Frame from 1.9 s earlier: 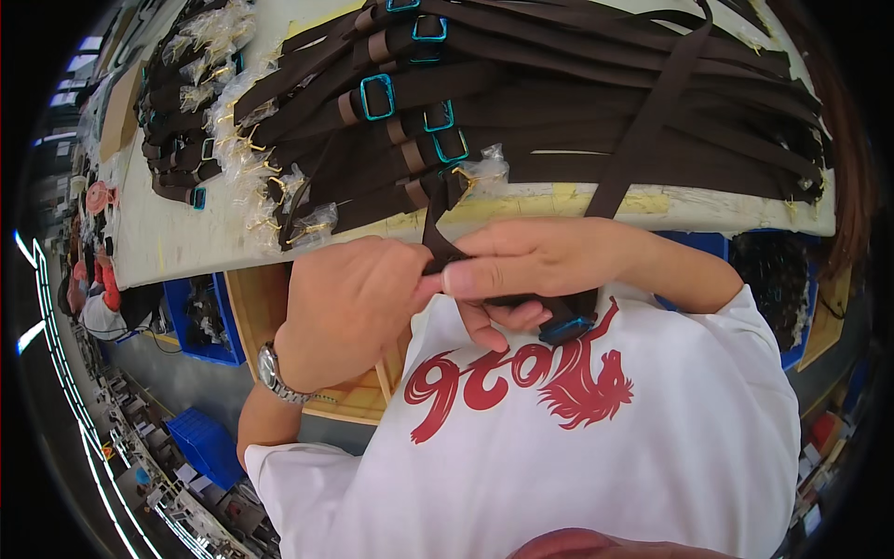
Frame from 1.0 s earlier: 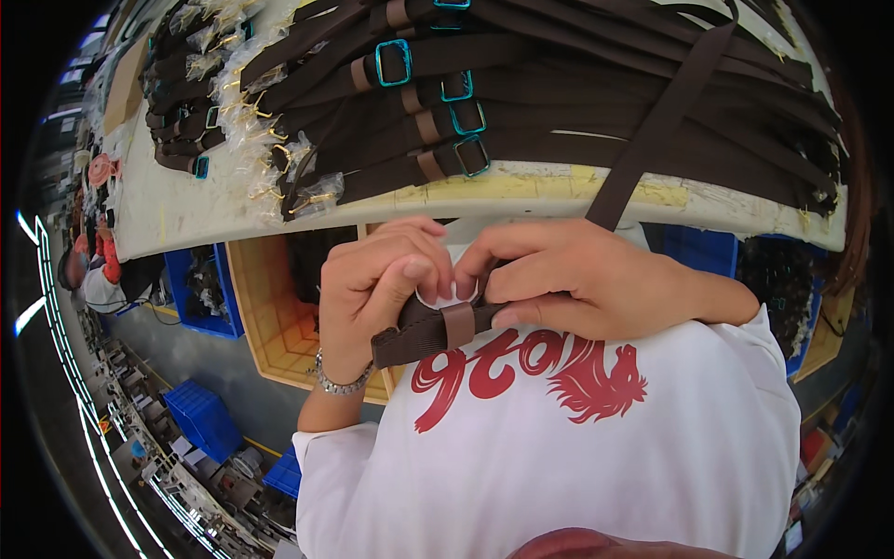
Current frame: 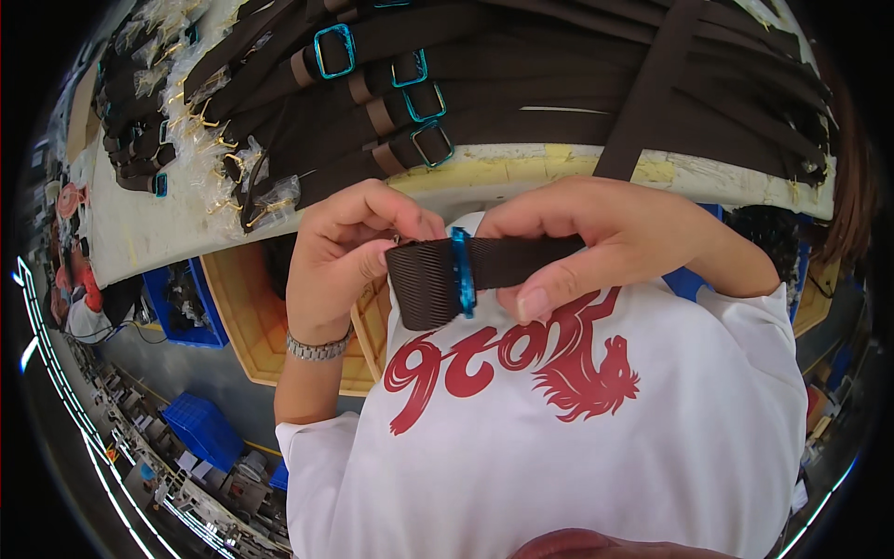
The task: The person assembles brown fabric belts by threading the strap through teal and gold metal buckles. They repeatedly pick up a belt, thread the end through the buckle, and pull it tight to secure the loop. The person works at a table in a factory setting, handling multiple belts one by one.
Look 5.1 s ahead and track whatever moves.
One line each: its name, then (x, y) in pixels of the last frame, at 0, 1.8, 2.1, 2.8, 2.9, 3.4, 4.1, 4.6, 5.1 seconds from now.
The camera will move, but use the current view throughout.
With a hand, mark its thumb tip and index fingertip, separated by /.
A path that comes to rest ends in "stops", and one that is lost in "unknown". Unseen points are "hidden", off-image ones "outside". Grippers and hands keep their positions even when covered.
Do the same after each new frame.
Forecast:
brown belt with teal buckle: (482, 266) (470, 125) outside outside outside outside stops
long brown fabric strap: hidden hidden hidden outside outside outside outside (657, 14) (671, 18)
short brown strap with gold buckle: (160, 133) (160, 133) (160, 133) (160, 133) (160, 133) (160, 133) (160, 133) (168, 132) (128, 166)
left hand: (406, 257)/(425, 233) (185, 278)/(272, 262) (181, 105)/(175, 141) (223, 38)/(215, 57) (219, 33)/(205, 59) outside (259, 12)/outside (166, 140)/(167, 125) (121, 169)/(128, 150)

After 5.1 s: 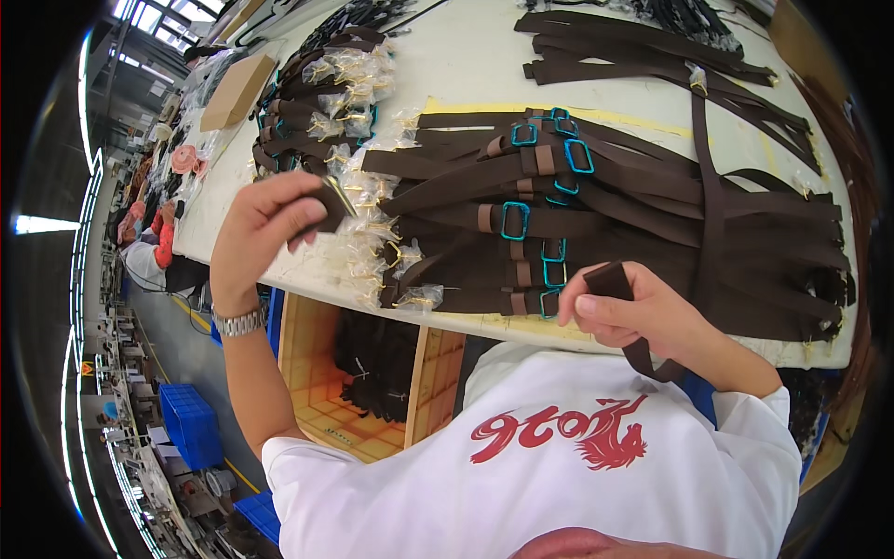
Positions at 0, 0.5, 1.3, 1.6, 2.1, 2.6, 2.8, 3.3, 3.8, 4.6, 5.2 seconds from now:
long brown fabric strap: (712, 245) (694, 278) (689, 317) (696, 319) (687, 332) (691, 334) (690, 342) (694, 337) (697, 344) (645, 324) (611, 376)
short brown strap with gold buckle: (327, 207) (535, 359) (556, 355) (553, 359) (560, 371) (557, 408) (558, 409) (561, 393) (564, 385) (547, 386) (561, 375)
left hand: (322, 205)/(330, 195) (526, 371)/(518, 357) (556, 377)/(560, 325) (554, 384)/(561, 325) (560, 401)/(572, 345) (547, 439)/(570, 385) (544, 434)/(568, 386) (559, 417)/(575, 361) (563, 414)/(546, 394) (496, 396)/(500, 383) (513, 443)/(502, 413)
right hand: (577, 309)/(567, 325) (551, 338)/(547, 344) (588, 329)/(575, 342) (601, 357)/(579, 381) (593, 376)/(586, 413) (577, 411)/(580, 437) (576, 404)/(573, 429) (575, 381)/(556, 349) (577, 395)/(572, 378) (569, 406)/(556, 378) (581, 420)/(550, 371)

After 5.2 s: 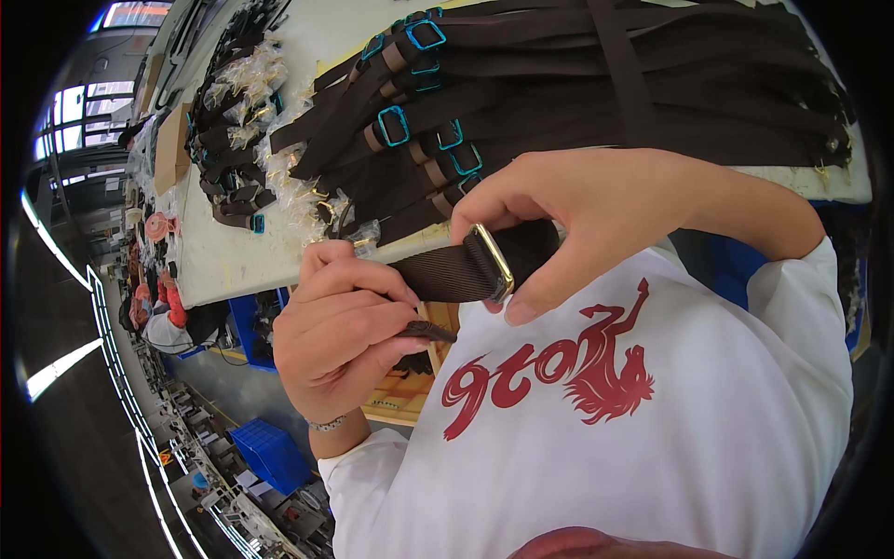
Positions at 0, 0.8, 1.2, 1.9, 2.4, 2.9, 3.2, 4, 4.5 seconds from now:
long brown fabric strap: (538, 245) (636, 205) (632, 218) (619, 206) (613, 200) (617, 194) (625, 199) (589, 213) (474, 252)
short brown strap with gold buckle: (487, 263) (513, 298) (519, 323) (495, 301) (505, 302) (510, 288) (508, 292) (483, 339) (417, 346)
left hand: (433, 357)/(409, 324) (481, 310)/(483, 308) (500, 335)/(501, 335) (484, 309)/(483, 304) (498, 306)/(511, 305) (503, 298)/(508, 291) (500, 307)/(498, 294) (463, 310)/(459, 270) (322, 305)/(355, 323)
right hand: (517, 310)/(468, 262) (533, 297)/(535, 309) (540, 321)/(548, 327) (520, 322)/(488, 272) (529, 327)/(498, 279) (534, 313)/(504, 259) (532, 310)/(508, 264) (511, 371)/(489, 328) (498, 279)/(479, 253)

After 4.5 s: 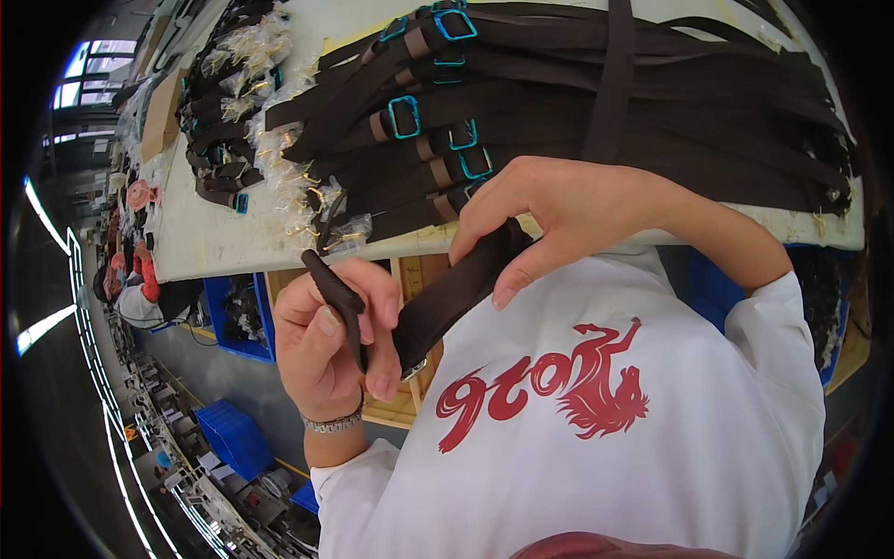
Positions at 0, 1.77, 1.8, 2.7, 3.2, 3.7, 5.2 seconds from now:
long brown fabric strap: (482, 266) (616, 244) (615, 245) (654, 188) (654, 197) (645, 215) (668, 227)
short brown strap with gold buckle: (413, 361) (504, 151) (503, 153) (525, 155) (525, 156) (511, 160) (461, 355)
left hand: (316, 314)/(349, 332) (453, 195)/(469, 182) (458, 194)/(475, 188) (510, 230)/(505, 238) (503, 216)/(501, 188) (484, 204)/(478, 203) (382, 300)/(403, 337)
right hand: (500, 294)/(481, 264) (475, 163)/(443, 171) (474, 165)/(447, 176) (485, 132)/(473, 171) (493, 153)/(471, 199) (488, 183)/(451, 190) (519, 364)/(529, 344)

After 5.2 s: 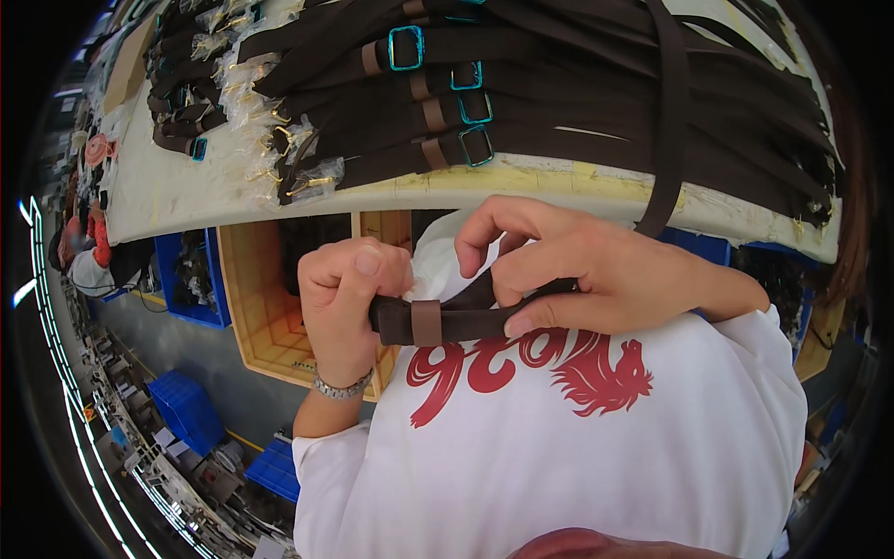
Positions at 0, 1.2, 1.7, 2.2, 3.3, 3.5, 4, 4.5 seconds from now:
long brown fabric strap: (659, 207) (606, 184) (630, 206) (594, 322) outside outside outside outside
short brown strap with gold buckle: (433, 321) (444, 307) (497, 318) (450, 339) outside outside outside outside
left hand: (359, 250)/(377, 297) (394, 268)/(425, 264) (501, 354)/(514, 268) (451, 372)/(452, 309) (185, 86)/(179, 122) (225, 37)/(205, 69) (266, 43)/(259, 54) (196, 31)/(198, 21)
right hand: (519, 333)/(530, 310) (496, 318)/(512, 334) (521, 312)/(560, 351) (635, 312)/(670, 333) unknown

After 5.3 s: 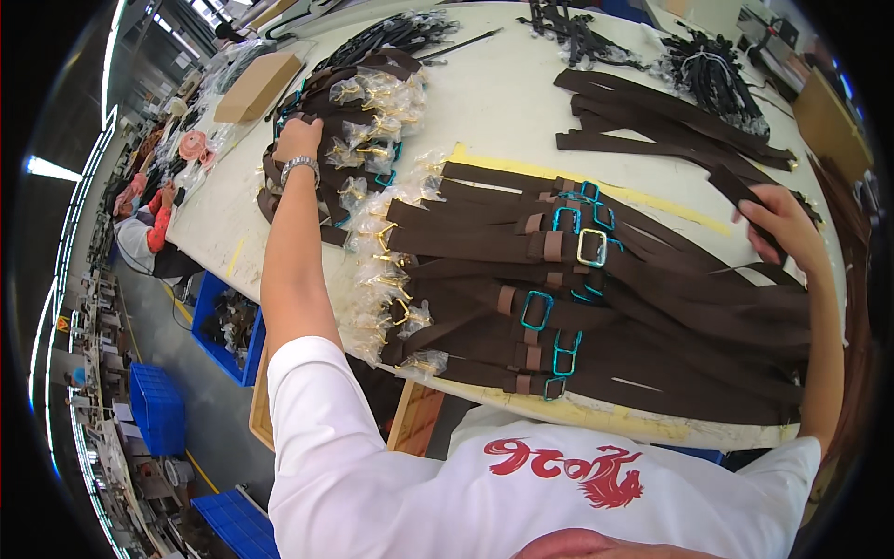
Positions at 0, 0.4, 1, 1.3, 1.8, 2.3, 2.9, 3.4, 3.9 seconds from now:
long brown fabric strap: (740, 193) (867, 283) (699, 407) (687, 432) (680, 434) (668, 434) (669, 439) (687, 434) (684, 455)
short brown strap with teal buckle: (296, 123) (308, 107) (540, 366) (527, 408) (543, 412) (539, 397) (543, 431) (525, 445) (538, 442)
left hand: (320, 120)/(301, 129) (302, 96)/(307, 98) (475, 373)/(487, 366) (460, 405)/(479, 397) (537, 428)/(548, 413) (518, 402)/(539, 383) (540, 452)/(561, 411) (528, 478)/(539, 415) (543, 470)/(551, 419)
right hand: (750, 202)/(751, 220) (869, 320)/(855, 343) (619, 323)/(569, 347) (603, 388)/(593, 391) (577, 410)/(566, 408) (565, 404)/(561, 413) (553, 432)/(560, 430) (599, 431)/(573, 426) (571, 454)/(558, 482)

